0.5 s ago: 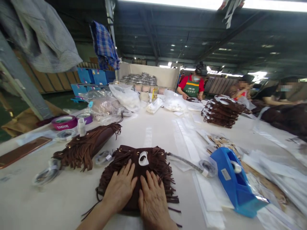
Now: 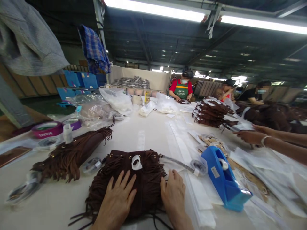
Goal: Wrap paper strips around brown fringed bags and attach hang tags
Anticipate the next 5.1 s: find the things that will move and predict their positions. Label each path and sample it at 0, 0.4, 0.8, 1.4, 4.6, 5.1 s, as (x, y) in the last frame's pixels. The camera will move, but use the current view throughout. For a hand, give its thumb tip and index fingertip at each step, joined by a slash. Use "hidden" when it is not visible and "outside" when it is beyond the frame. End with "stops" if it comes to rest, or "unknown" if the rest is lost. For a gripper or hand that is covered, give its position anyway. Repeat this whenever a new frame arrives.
brown fringed bag: (129, 184) (130, 182) (127, 180) (133, 177) hidden hidden
left hand: (132, 190)/(136, 176) (131, 191)/(135, 177) (130, 191)/(134, 177) (130, 150)/(131, 152) unknown
right hand: (163, 177)/(166, 169) (152, 175)/(156, 166) (147, 162)/(143, 155) (132, 198)/(131, 181) unknown

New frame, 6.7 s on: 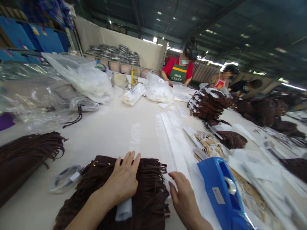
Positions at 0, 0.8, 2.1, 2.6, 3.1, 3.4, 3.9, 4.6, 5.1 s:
brown fringed bag: (122, 195) (121, 209) hidden (121, 184) (119, 209) (115, 221) (112, 219) outside outside
white paper strip: (135, 137) (135, 137) (136, 141) (126, 145) outside outside outside outside (111, 212)
left hand: (129, 180)/(139, 155) (121, 195)/(133, 169) unknown
right hand: (174, 183)/(168, 176) (188, 212)/(177, 209) (136, 139)/(138, 139) (128, 127)/(131, 126) outside outside outside outside (114, 199)/(115, 208)

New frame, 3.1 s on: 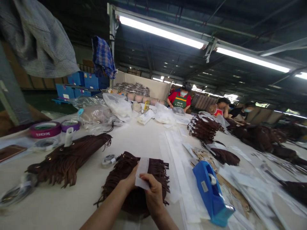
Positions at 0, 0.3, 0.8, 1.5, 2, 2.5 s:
white paper strip: (142, 172) (143, 175) (139, 182) (142, 178) (146, 154) (147, 144)
left hand: (149, 174)/(148, 167) (138, 192)/(143, 176) (136, 208)/(141, 187) (139, 207)/(140, 183) (139, 206)/(142, 182) (139, 206)/(144, 183)
right hand: (143, 180)/(140, 178) (144, 189)/(140, 186) (141, 199)/(134, 200) (141, 198)/(134, 199) (147, 152)/(146, 157) (146, 135)/(146, 138)

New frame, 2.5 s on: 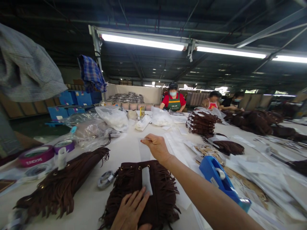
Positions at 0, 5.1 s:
brown fringed bag: (141, 193) (145, 187)
white paper strip: (145, 150) (145, 187)
left hand: (148, 224)/(149, 194) (140, 210)/(151, 195)
right hand: (142, 141)/(143, 145) (135, 213)/(136, 215)

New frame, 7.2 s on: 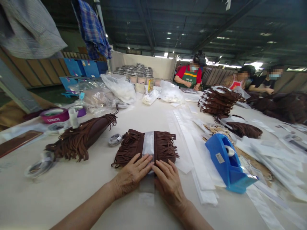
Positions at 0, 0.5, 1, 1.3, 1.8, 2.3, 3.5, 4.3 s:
left hand: (141, 171)/(154, 165) (143, 173)/(154, 165) (141, 172)/(154, 165) (136, 177)/(152, 167) (150, 175)/(150, 179) (148, 175)/(149, 178) (146, 182)/(153, 176) (145, 179)/(150, 173)
right hand: (159, 176)/(153, 168) (154, 180)/(147, 180) (154, 182)/(147, 184) (153, 183)/(147, 185) (153, 185)/(147, 184) (163, 200)/(154, 188) (153, 187)/(146, 194) (152, 165)/(151, 172)

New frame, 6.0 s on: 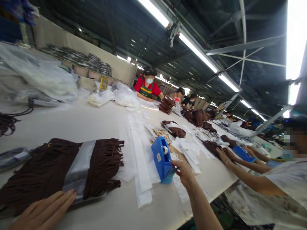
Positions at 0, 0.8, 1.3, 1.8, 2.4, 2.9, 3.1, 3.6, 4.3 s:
brown fringed bag: hidden hidden (67, 173) (67, 172) (71, 172) (65, 172) (67, 173) (76, 195) (79, 192)
white paper strip: hidden hidden (73, 169) (76, 161) (78, 165) (74, 166) (70, 174) (76, 196) (79, 193)
piece of clear tape: (172, 164) (175, 179) (89, 194) (71, 182) (78, 183) (68, 188) hidden hidden hidden
right hand: (172, 160)/(172, 163) (174, 179)/(174, 185) (94, 189)/(96, 197) (77, 180)/(77, 183) (79, 181)/(82, 164) (75, 211)/(57, 199) (88, 198)/(77, 195) (105, 197)/(106, 185) (115, 167)/(111, 168)

